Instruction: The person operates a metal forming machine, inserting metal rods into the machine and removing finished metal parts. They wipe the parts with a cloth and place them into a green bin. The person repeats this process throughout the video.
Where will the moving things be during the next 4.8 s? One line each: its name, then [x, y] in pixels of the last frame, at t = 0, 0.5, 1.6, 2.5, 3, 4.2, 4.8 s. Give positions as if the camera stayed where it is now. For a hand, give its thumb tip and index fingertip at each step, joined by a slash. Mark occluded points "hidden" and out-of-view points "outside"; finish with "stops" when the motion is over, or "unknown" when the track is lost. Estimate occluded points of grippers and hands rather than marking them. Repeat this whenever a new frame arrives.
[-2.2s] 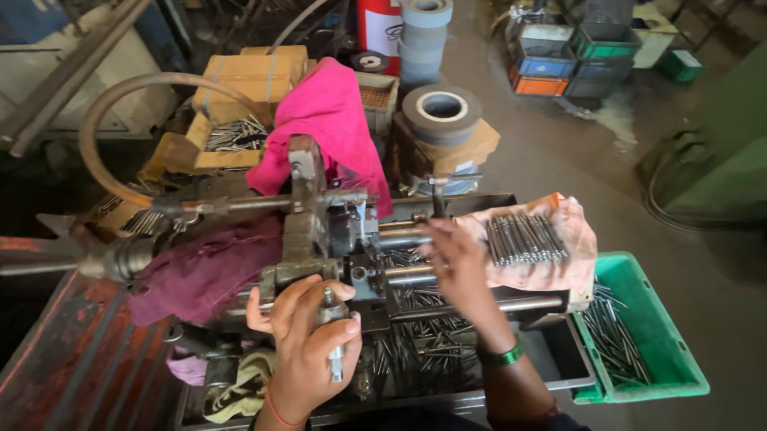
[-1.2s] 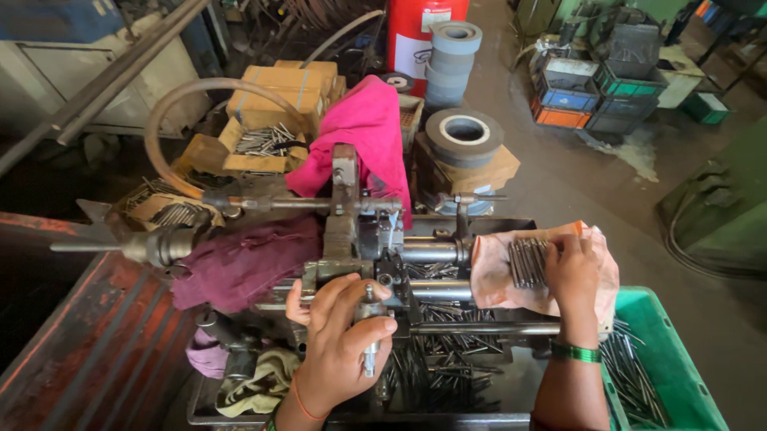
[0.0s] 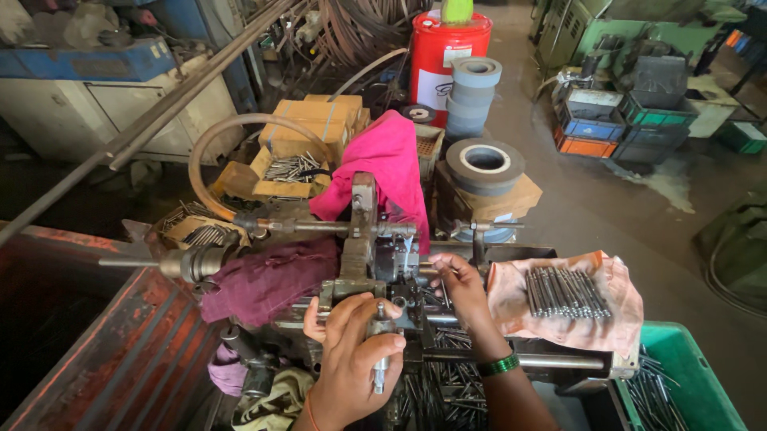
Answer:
machine lever with silver handle: [381, 330] [392, 335] [378, 342] [335, 365] [350, 361] [410, 347] [390, 319]
thin steel rod: [445, 287] [435, 271] [425, 276] [401, 288] [406, 289] [451, 292] [438, 268]
left hand: [399, 342]/[397, 339] [408, 350]/[410, 342] [393, 366]/[393, 351] [344, 394]/[342, 379] [367, 384]/[362, 372] [410, 375]/[420, 349] [395, 356]/[405, 328]
right hand: [438, 264]/[431, 262] [439, 264]/[432, 262] [429, 264]/[424, 262] [401, 271]/[396, 269] [409, 273]/[402, 270] [446, 274]/[436, 274] [439, 260]/[431, 260]

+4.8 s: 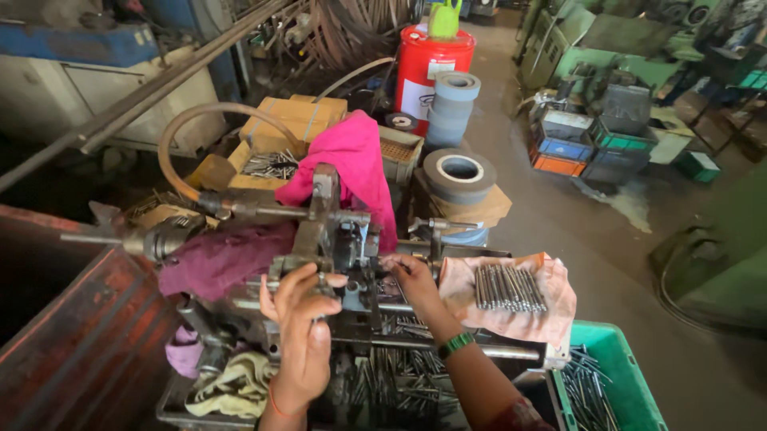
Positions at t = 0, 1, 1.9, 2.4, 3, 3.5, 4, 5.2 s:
machine lever with silver handle: [321, 292] [323, 302] [327, 320] [329, 329] [325, 332] [322, 325] [319, 320] [324, 363]
thin steel rod: [386, 268] [396, 282] [372, 264] [362, 255] [362, 255] [371, 260] [378, 264] [360, 249]
left hand: [322, 324]/[336, 303] [334, 322]/[345, 315] [352, 338]/[352, 331] [353, 318]/[343, 316] [347, 335]/[346, 322] [348, 321]/[340, 311] [346, 328]/[337, 306] [325, 364]/[326, 332]
right hand: [387, 260]/[380, 260] [388, 263]/[380, 261] [380, 267]/[378, 262] [364, 260]/[367, 260] [364, 259]/[365, 259] [381, 265]/[384, 268] [401, 265]/[393, 261] [377, 277]/[367, 257]

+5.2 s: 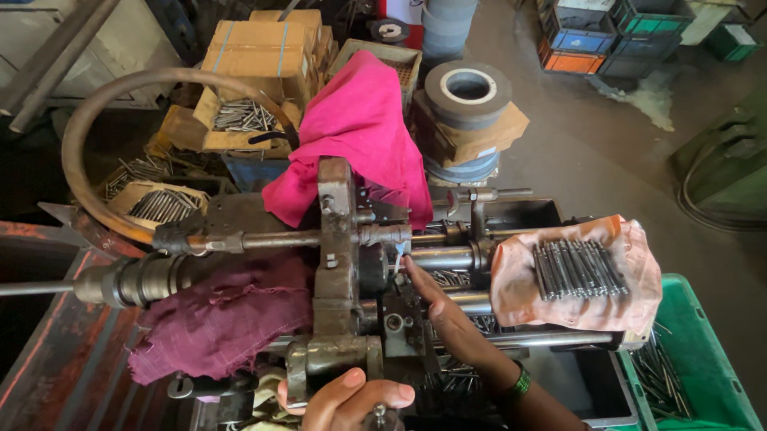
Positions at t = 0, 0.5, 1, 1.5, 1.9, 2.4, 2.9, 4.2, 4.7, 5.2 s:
thin steel rod: hidden hidden hidden hidden hidden hidden hidden [542, 265] [456, 260] [422, 244]
left hand: [383, 424]/[374, 375] [390, 420]/[384, 380] [401, 417]/[394, 391] [400, 412]/[398, 402] [402, 422]/[401, 402] [401, 422]/[397, 393] outside/[390, 406] unknown
right hand: [436, 304]/[410, 261] [433, 308]/[408, 265] [435, 308]/[410, 266] [434, 311]/[410, 267] [434, 311]/[412, 265] [434, 311]/[411, 265] [437, 312]/[414, 268] [549, 257]/[559, 252] [460, 263]/[464, 252] [427, 264]/[427, 256]

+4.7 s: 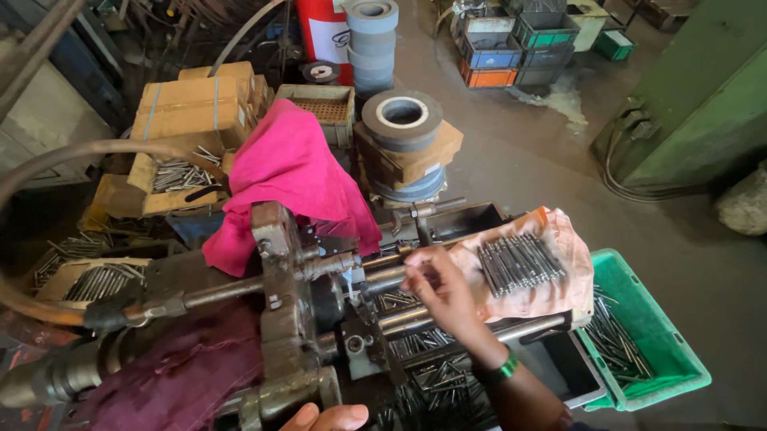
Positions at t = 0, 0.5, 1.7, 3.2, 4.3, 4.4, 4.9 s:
thin steel rod: [405, 271] [374, 263] [375, 270] [388, 298] [400, 299] [401, 299] [387, 290]
right hand: [410, 273]/[411, 262] [381, 280]/[381, 273] [381, 284]/[380, 276] [397, 302]/[395, 292] [404, 303]/[404, 292] [405, 302]/[404, 292] [394, 298]/[392, 289]

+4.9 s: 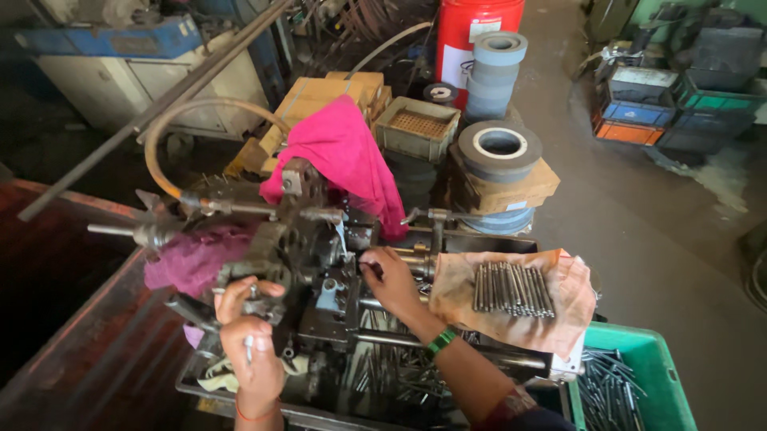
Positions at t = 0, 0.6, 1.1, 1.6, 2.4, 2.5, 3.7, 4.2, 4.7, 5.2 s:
thin steel rod: [360, 260] [360, 258] [359, 253] [357, 254] [375, 255] [369, 252] [341, 250] [337, 254] [355, 257] [342, 258]
left hand: [266, 328]/[265, 324] [254, 339]/[259, 323] [264, 336]/[259, 330] [278, 321]/[260, 329] [275, 327]/[254, 327] [275, 327]/[255, 327] [281, 320]/[261, 331] [277, 316]/[261, 332] [275, 318]/[255, 333] [273, 325]/[253, 334]
right hand: [363, 268]/[364, 260] [361, 262]/[364, 254] [360, 261]/[364, 254] [358, 260]/[359, 254] [370, 260]/[373, 256] [367, 261]/[371, 262] [338, 252]/[342, 252] [340, 253]/[347, 256] [365, 258]/[373, 264] [347, 258]/[363, 266]

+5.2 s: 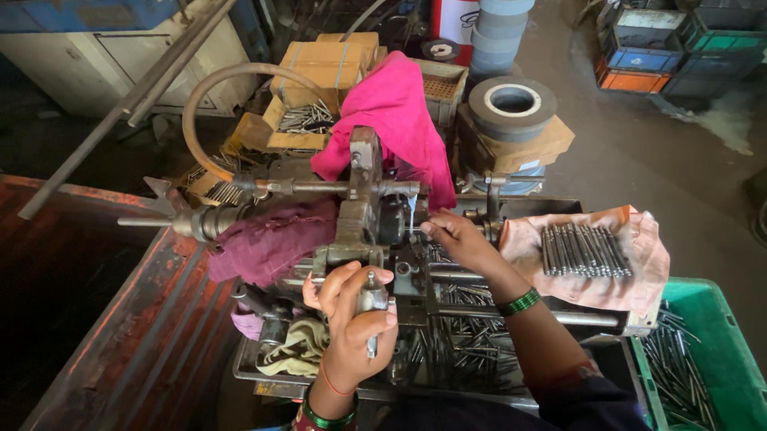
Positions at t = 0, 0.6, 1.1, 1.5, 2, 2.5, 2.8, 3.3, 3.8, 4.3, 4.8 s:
machine lever with silver handle: [373, 298] [373, 303] [374, 302] [374, 301] [371, 300] [369, 299] [365, 301] [372, 304] [382, 303] [389, 303] [389, 303]
thin steel rod: [417, 229] [422, 230] [452, 223] [425, 228] hidden hidden hidden hidden hidden hidden hidden
left hand: [393, 305]/[391, 317] [394, 306]/[391, 317] [395, 304]/[391, 317] [394, 307]/[391, 316] [394, 308]/[389, 317] [391, 301]/[387, 320] [392, 302]/[385, 321] [395, 306]/[387, 321] [386, 306]/[373, 322] [287, 341]/[270, 343] [280, 366]/[272, 359]
right hand: [424, 228]/[439, 236] [427, 229]/[437, 237] [466, 220]/[464, 219] [449, 226]/[441, 224] [462, 169]/[447, 147] [446, 164]/[422, 139] [456, 198]/[432, 187] [510, 255]/[489, 240] [527, 338]/[512, 324] [547, 361]/[540, 345] [520, 361]/[510, 339]

